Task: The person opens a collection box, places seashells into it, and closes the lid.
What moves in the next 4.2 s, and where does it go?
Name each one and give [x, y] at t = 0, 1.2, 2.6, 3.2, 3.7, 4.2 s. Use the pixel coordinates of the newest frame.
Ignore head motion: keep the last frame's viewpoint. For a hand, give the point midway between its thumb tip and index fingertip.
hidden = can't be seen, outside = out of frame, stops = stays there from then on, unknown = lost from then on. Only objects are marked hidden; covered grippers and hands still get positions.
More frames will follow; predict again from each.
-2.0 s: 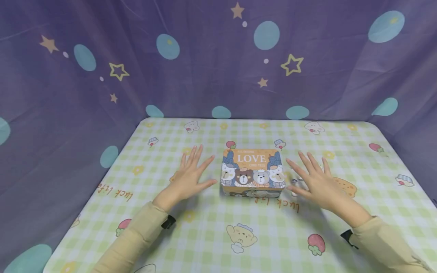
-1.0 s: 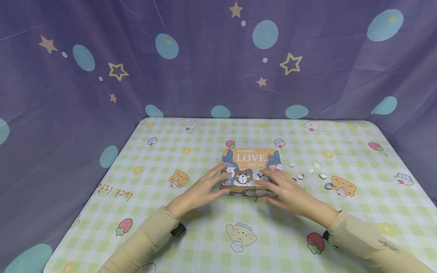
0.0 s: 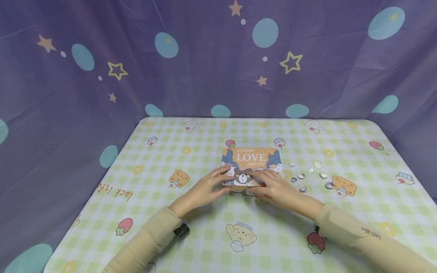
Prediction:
right hand: [247, 193] [245, 189] [249, 190] [249, 180] [248, 162] [249, 145]

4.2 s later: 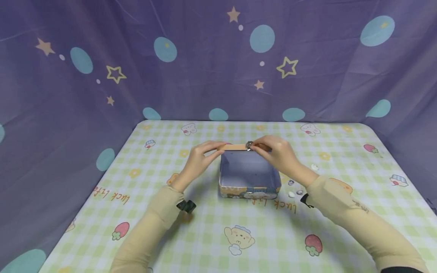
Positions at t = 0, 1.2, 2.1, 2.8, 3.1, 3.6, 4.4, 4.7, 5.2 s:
cartoon tin box with hinged lid: [249, 171] [249, 160] stops
left hand: [219, 148] [217, 121] [219, 124] [219, 131] [219, 131] [218, 133] [214, 143] [213, 150] [216, 157]
right hand: [247, 148] [267, 119] [268, 123] [267, 131] [266, 132] [268, 133] [276, 142] [279, 147] [281, 157]

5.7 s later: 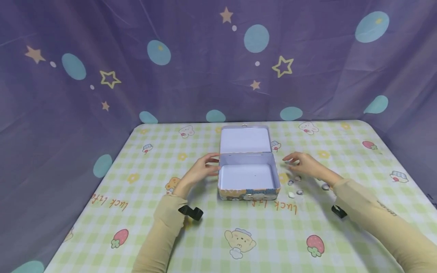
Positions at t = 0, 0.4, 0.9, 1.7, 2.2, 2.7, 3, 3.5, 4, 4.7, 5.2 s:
small white seashell: [288, 166] [288, 166] [288, 166] [288, 166] [287, 166] [287, 166] [286, 165] [287, 163] [287, 165] [288, 161] [282, 147]
right hand: [281, 164] [283, 166] [282, 166] [283, 167] [283, 167] [282, 167] [281, 166] [283, 162] [284, 164] [282, 160] [276, 146]

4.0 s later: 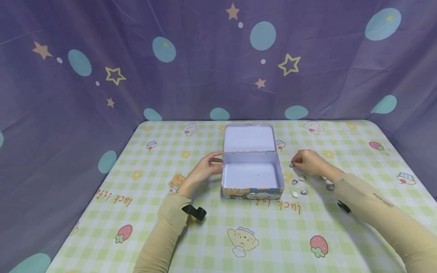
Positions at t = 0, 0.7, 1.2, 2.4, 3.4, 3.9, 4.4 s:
small white seashell: [292, 165] [293, 160] [287, 146] [257, 151] [246, 166] stops
right hand: [288, 163] [286, 159] [281, 145] [251, 150] [242, 159] [248, 157] [261, 155]

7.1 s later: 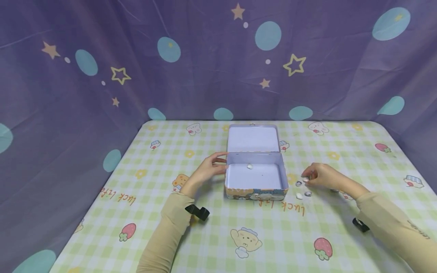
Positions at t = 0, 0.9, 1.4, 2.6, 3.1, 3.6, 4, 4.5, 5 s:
small white seashell: [305, 180] [305, 179] [304, 174] [297, 156] [287, 153] [276, 153] [269, 154] [265, 156] [261, 161]
right hand: [299, 180] [300, 179] [300, 175] [290, 157] [281, 154] [270, 154] [264, 156] [259, 157] [257, 158]

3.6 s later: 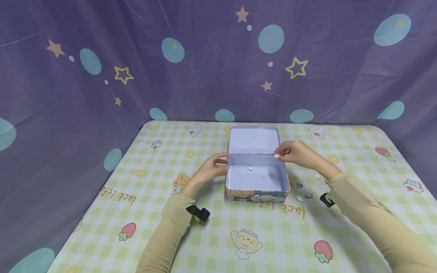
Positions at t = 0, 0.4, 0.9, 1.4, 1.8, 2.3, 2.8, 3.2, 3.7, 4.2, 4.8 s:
small white seashell: [277, 155] [271, 156] [266, 158] [262, 163] [258, 177] stops
right hand: [272, 156] [265, 157] [261, 159] [258, 160] [261, 159] [269, 159] [280, 162] [288, 170] [295, 182] [298, 192] [299, 197]

